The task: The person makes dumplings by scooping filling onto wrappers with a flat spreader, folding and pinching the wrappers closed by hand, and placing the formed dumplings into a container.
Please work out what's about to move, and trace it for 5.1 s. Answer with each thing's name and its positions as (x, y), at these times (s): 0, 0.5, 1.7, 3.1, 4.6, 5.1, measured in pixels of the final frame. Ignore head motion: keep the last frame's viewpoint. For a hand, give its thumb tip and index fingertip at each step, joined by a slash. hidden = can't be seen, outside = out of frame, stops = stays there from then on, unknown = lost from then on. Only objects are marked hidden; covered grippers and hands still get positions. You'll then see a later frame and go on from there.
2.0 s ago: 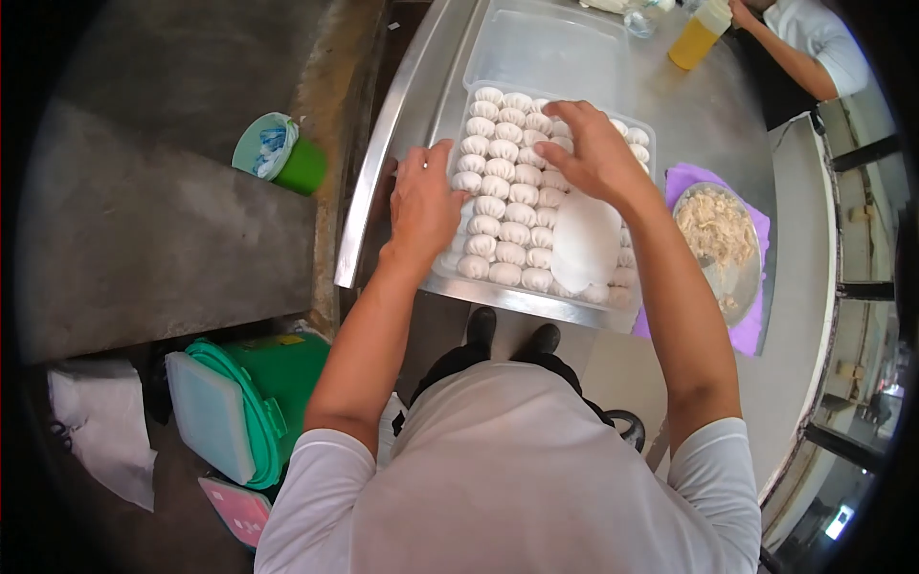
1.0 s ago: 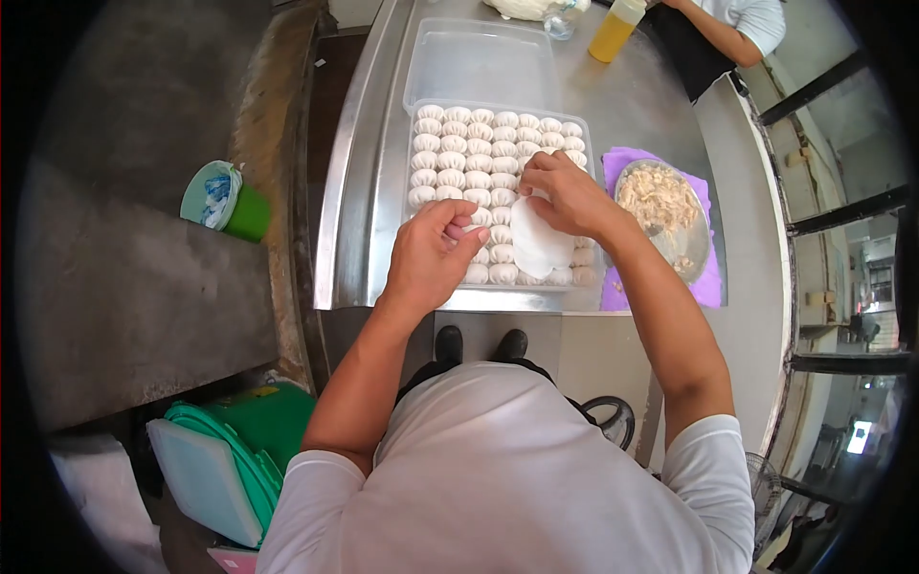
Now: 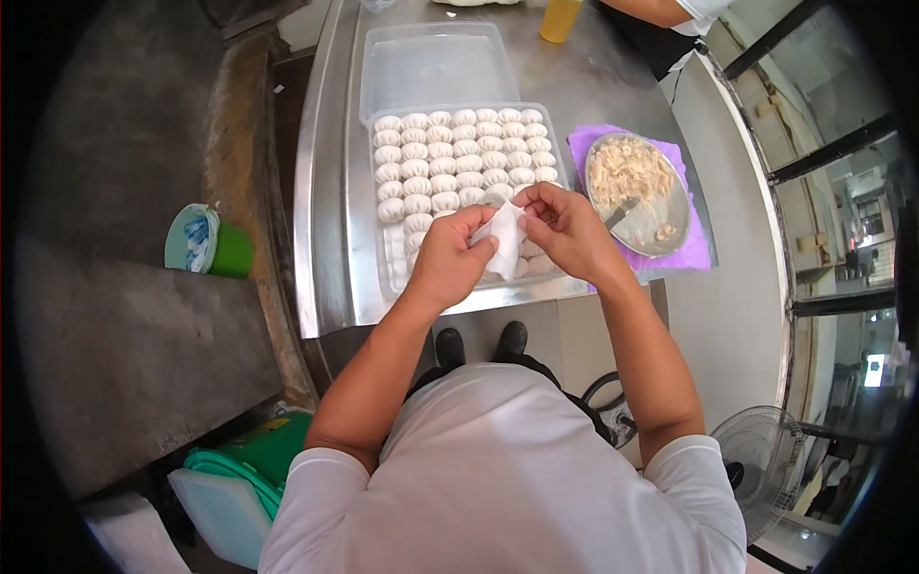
flat metal spreader: (619, 215) hidden (654, 207) (655, 265) (608, 217) (608, 217)
stack of white dumpling wrappers: (501, 237) (485, 226) (468, 233) stops
white dumpling wrapper / dumpling: hidden (591, 210) (695, 278) (685, 261) (672, 252) (645, 330)
left hand: (497, 241)/(510, 223) (489, 223)/(476, 191) (637, 224)/(643, 206) (645, 279)/(656, 268) (661, 241)/(655, 243) (656, 359)/(641, 305)
right hand: (523, 221)/(523, 216) (621, 194)/(611, 183) (714, 266)/(697, 261) (702, 249)/(684, 243) (687, 270)/(673, 243) (669, 354)/(673, 292)

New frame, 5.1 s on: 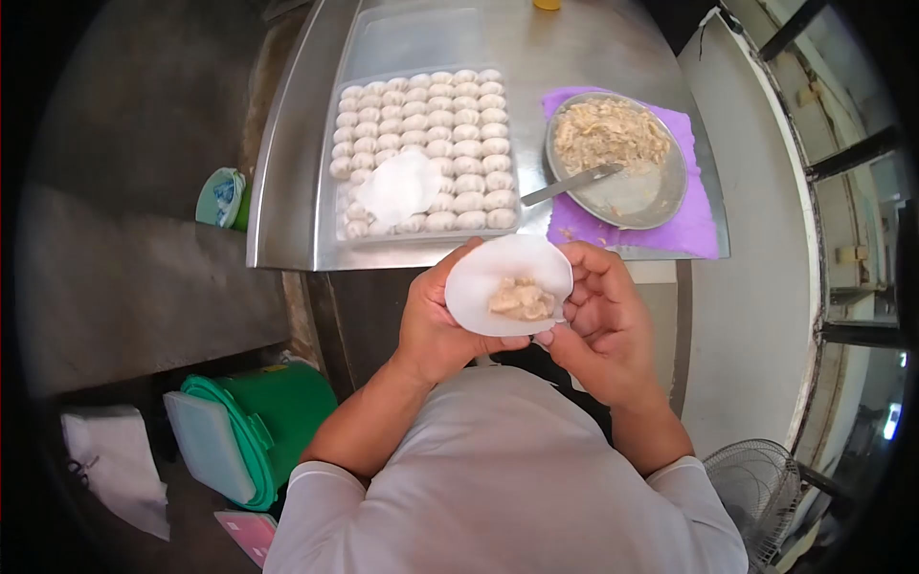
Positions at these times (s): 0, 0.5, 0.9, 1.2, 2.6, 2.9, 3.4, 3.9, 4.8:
white dumpling wrapper / dumpling: (510, 287) (340, 385) (299, 414) (288, 419) (313, 409) (312, 407) (370, 361) (403, 276) (355, 249)
left hand: (528, 330)/(517, 258) (372, 415)/(343, 357) (335, 431)/(300, 390) (324, 439)/(291, 399) (329, 429)/(306, 398) (320, 423)/(304, 389) (370, 361)/(360, 333) (365, 267)/(395, 238) (351, 259)/(356, 224)
right hand: (544, 326)/(555, 243) (388, 401)/(384, 354) (330, 424)/(323, 408) (312, 426)/(306, 416) (322, 414)/(322, 406) (320, 416)/(320, 405) (374, 354)/(376, 339) (414, 281)/(410, 262) (369, 223)/(386, 247)

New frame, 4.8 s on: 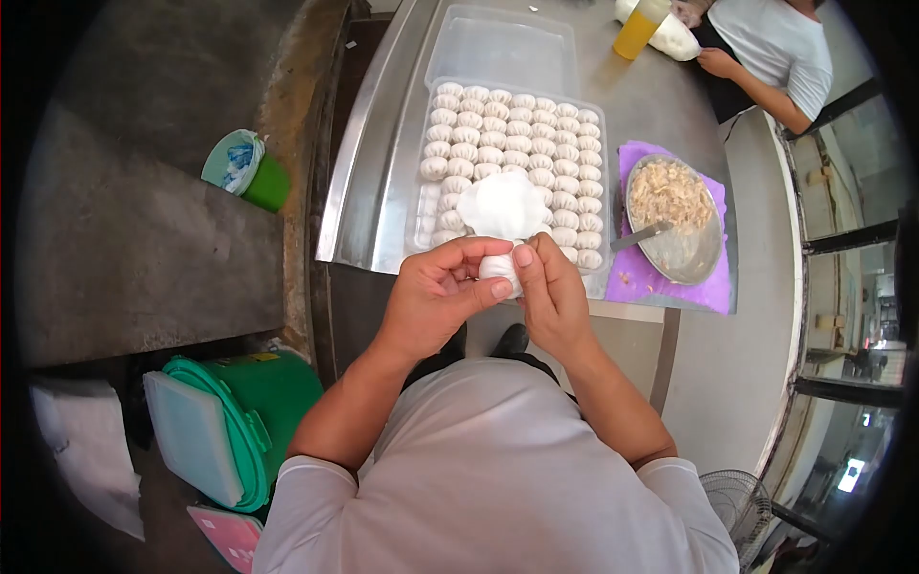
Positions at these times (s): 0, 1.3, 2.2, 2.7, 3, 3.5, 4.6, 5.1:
flat metal spreader: (640, 235) (640, 235) (640, 235) (640, 235) (640, 235) (640, 235) (640, 235) (658, 210)
stack of white dumpling wrappers: (503, 205) (503, 205) (494, 212) (496, 210) (491, 209) (506, 207) (544, 196) (518, 211)
white dumpling wrapper / dumpling: (500, 274) (415, 205) hidden hidden hidden hidden (435, 185) (435, 185)
white dumpling wrapper / dumpling: hidden hidden hidden hidden hidden hidden (661, 261) (683, 322)
left hand: (506, 287)/(510, 249) (419, 218)/(406, 187) (424, 194)/(411, 148) (462, 205)/(461, 161) (490, 205)/(494, 187) (491, 220)/(508, 202) (572, 202)/(579, 183) (657, 229)/(664, 219)
right hand: (520, 250)/(524, 276) (445, 175)/(447, 114) (505, 179)/(486, 170) (507, 185)/(507, 181) (513, 184)/(528, 185) (509, 216)/(519, 214) (688, 262)/(673, 231) (710, 314)/(691, 301)

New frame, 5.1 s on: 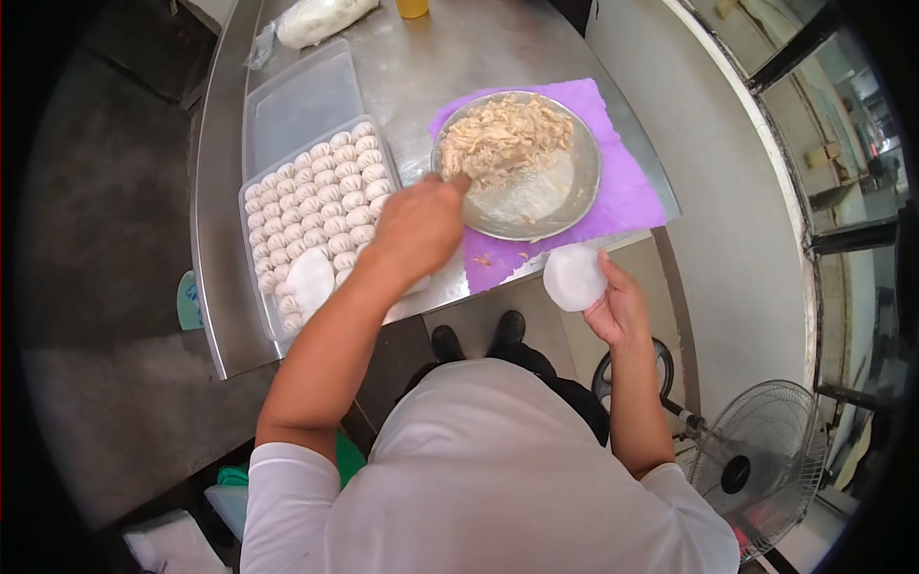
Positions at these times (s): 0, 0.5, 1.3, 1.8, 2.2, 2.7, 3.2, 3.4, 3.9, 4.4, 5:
flat metal spreader: (468, 175) (485, 197) (511, 207) (535, 237) (550, 233) (497, 215) (499, 233) (505, 213) (523, 196) (489, 240) (489, 257)
white dumpling wrapper / dumpling: (574, 277) (586, 266) (584, 245) (585, 236) (592, 234) (592, 251) (588, 255) (586, 254) stops
left hand: (440, 214)/(460, 188) (448, 225)/(474, 197) (464, 222)/(484, 206) (484, 263)/(511, 239) (505, 264)/(530, 240) (439, 241)/(459, 227) (437, 247)/(462, 233) (444, 237)/(462, 225) (474, 211)/(492, 200) (418, 267)/(448, 241) (436, 306)/(457, 273)
right hand: (606, 251)/(578, 247) (616, 242)/(585, 241) (611, 217)/(583, 216) (611, 211)/(585, 205) (621, 207)/(592, 203) (621, 227)/(596, 225) (616, 232)/(590, 230) (617, 230)/(590, 229) (618, 233)/(592, 230) (609, 223)/(584, 221) (611, 224)/(588, 221)

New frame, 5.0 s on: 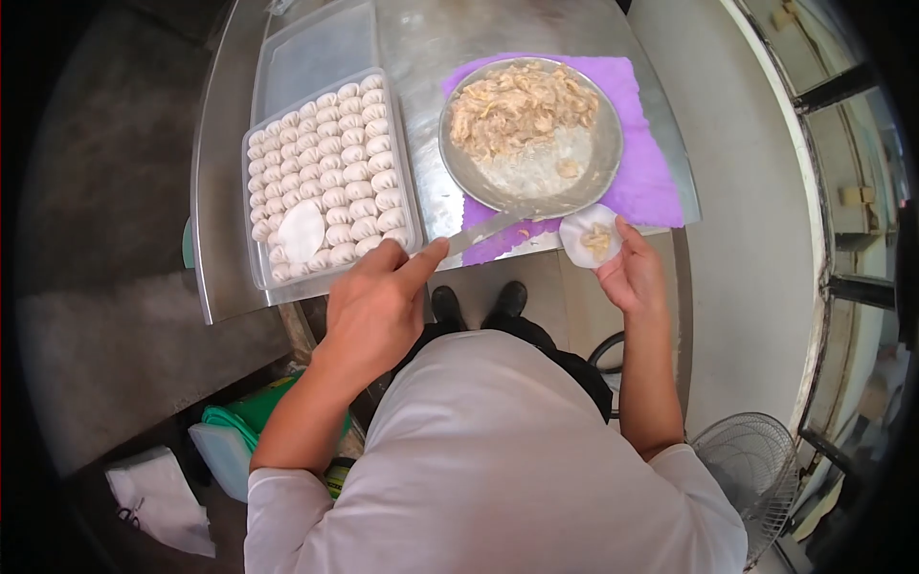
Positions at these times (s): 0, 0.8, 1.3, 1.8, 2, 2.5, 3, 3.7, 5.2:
flat metal spreader: (478, 234) (450, 236) (451, 245) (523, 166) (535, 196) (553, 223) (583, 229) (488, 176) (488, 176)
white dumpling wrapper / dumpling: (592, 237) (595, 237) (597, 237) (599, 228) (603, 227) (615, 224) (612, 227) (514, 225) (229, 478)
left hand: (413, 279)/(440, 247) (392, 295)/(412, 262) (400, 293)/(418, 265) (466, 198)/(490, 176) (483, 212)/(504, 197) (490, 255)/(532, 232) (501, 262)/(554, 228) (497, 213)/(510, 209) (246, 494)/(212, 473)

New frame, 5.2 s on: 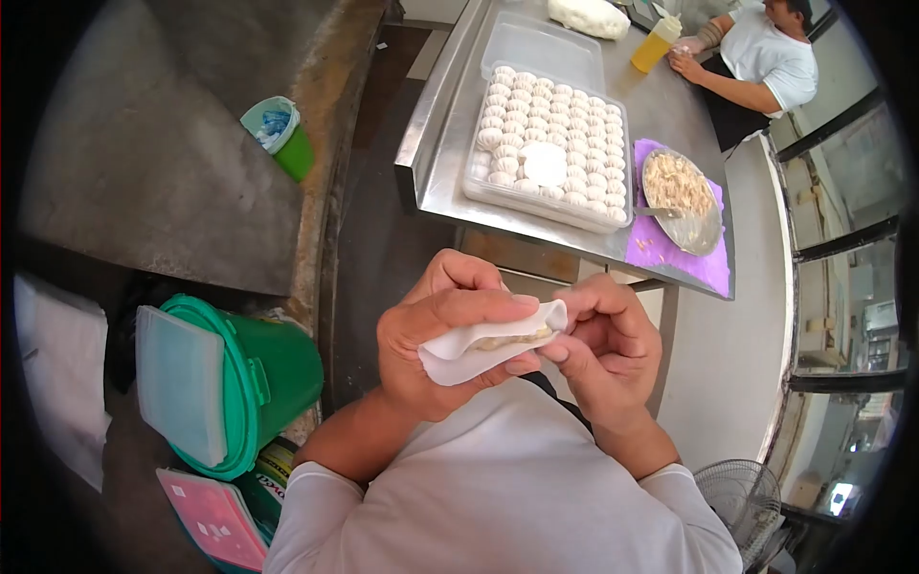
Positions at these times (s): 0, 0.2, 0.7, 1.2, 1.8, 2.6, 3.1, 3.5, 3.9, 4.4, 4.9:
white dumpling wrapper / dumpling: (491, 343) (502, 342) (534, 342) (555, 333) (529, 341) (534, 342) (488, 394) (463, 383) (447, 363) (561, 301) (640, 256)
left hand: (537, 371)/(531, 305) (540, 358)/(543, 303) (580, 355)/(573, 298) (576, 364)/(578, 321) (536, 370)/(531, 317) (531, 355)/(518, 327) (491, 411)/(463, 395) (457, 399)/(432, 383) (430, 361)/(425, 356) (547, 280)/(575, 282) (647, 266)/(643, 233)
right hand: (549, 355)/(568, 283) (546, 349)/(558, 323) (588, 330)/(591, 313) (589, 337)/(596, 314) (547, 353)/(553, 337) (548, 339)/(554, 324) (502, 369)/(498, 356) (467, 357)/(470, 336) (454, 337)/(463, 325) (571, 319)/(575, 298) (657, 252)/(649, 262)

